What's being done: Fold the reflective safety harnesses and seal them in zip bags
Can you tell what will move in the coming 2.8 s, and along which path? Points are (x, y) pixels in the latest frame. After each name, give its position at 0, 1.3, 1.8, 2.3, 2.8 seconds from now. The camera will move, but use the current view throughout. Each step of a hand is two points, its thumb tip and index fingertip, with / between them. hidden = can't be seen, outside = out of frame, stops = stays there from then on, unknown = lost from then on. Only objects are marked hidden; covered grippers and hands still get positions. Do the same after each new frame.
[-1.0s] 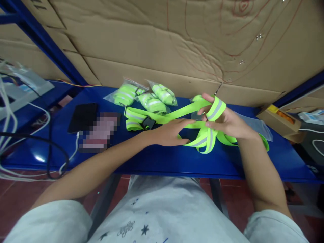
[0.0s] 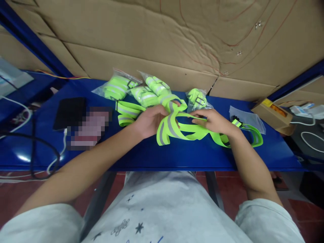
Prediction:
neon green reflective safety harness with black buckle: (178, 124) (177, 121) (173, 114) (170, 106) (173, 109)
left hand: (169, 114)/(178, 106) (160, 107)/(167, 98) (140, 90)/(141, 83) (129, 85)/(129, 81) (139, 92)/(140, 85)
right hand: (193, 122)/(188, 118) (212, 113)/(217, 119) (216, 131)/(207, 124) (216, 111)/(216, 105) (225, 119)/(227, 112)

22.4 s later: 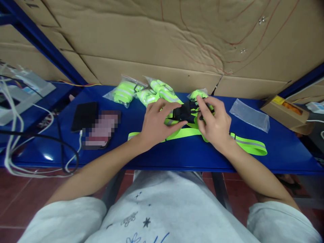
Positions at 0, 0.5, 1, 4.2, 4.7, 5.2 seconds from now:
neon green reflective safety harness with black buckle: (190, 124) (186, 124) (186, 124) (179, 90) (180, 86) (189, 82)
left hand: (187, 123)/(179, 106) (188, 126)/(182, 107) (185, 129)/(172, 100) (152, 32)/(152, 31) (165, 18)/(174, 10) (192, 36)/(197, 32)
right hand: (205, 113)/(199, 96) (190, 124)/(185, 107) (186, 132)/(182, 117) (170, 79)/(172, 74) (172, 70)/(178, 75) (193, 40)/(195, 7)

